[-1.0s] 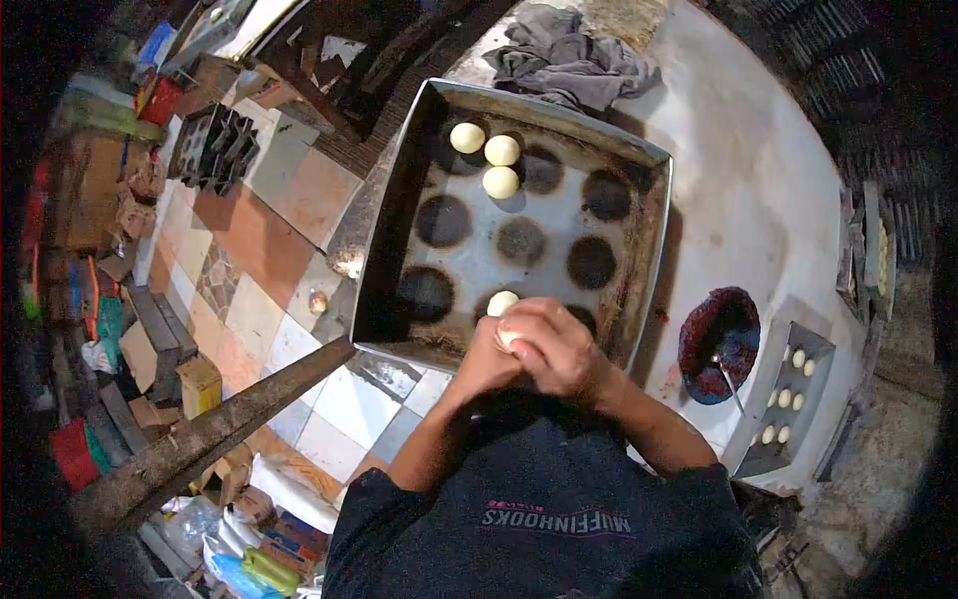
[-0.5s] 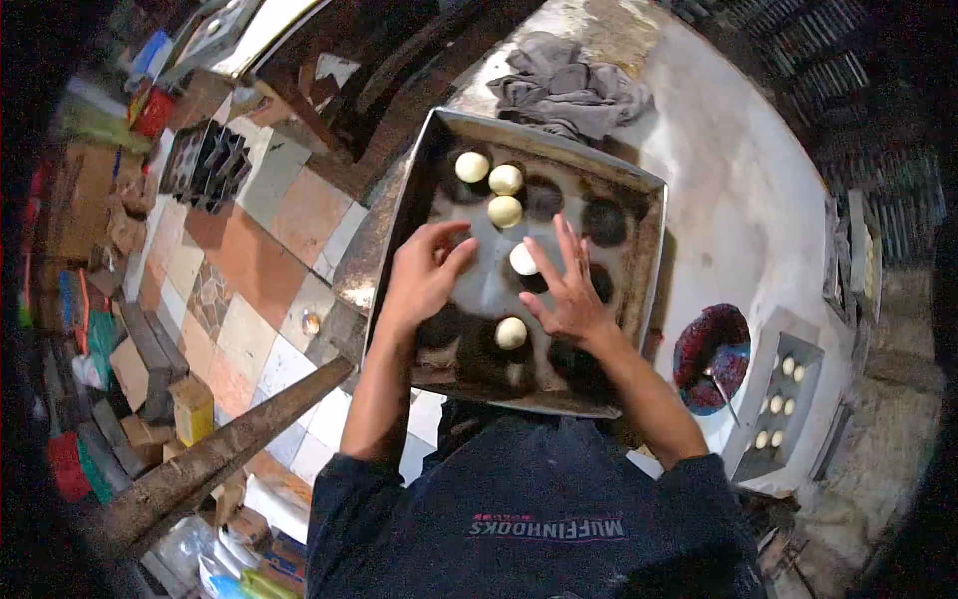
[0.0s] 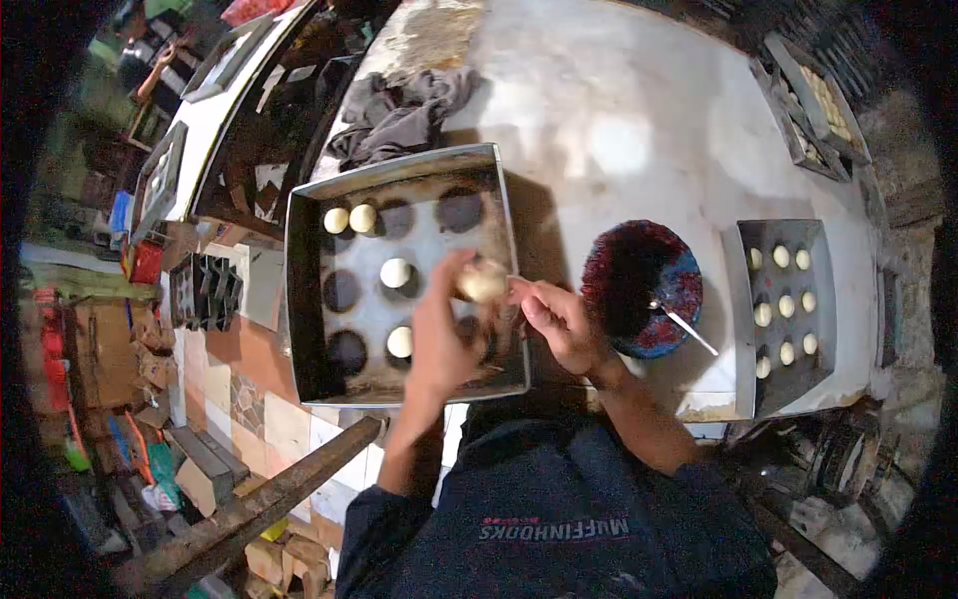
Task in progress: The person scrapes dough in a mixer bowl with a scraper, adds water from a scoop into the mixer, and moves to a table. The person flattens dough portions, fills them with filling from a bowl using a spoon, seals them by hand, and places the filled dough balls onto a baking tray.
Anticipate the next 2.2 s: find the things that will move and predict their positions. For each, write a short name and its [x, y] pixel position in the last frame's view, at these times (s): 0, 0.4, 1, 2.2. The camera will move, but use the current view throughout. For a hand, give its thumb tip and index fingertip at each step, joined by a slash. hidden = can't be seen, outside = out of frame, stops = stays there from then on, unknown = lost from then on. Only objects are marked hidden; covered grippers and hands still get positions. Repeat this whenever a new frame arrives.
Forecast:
pale yellow dough ball: [482, 280] [641, 359] [567, 504] [639, 374]
metal spoon: [683, 325] [683, 325] [683, 325] [654, 319]
left hand: [495, 300]/[464, 248] [625, 365]/[615, 330] [575, 503]/[584, 479] [632, 373]/[626, 351]
right hand: [525, 302]/[512, 289] [657, 365]/[664, 322] [567, 482]/[559, 464] [668, 319]/[670, 323]

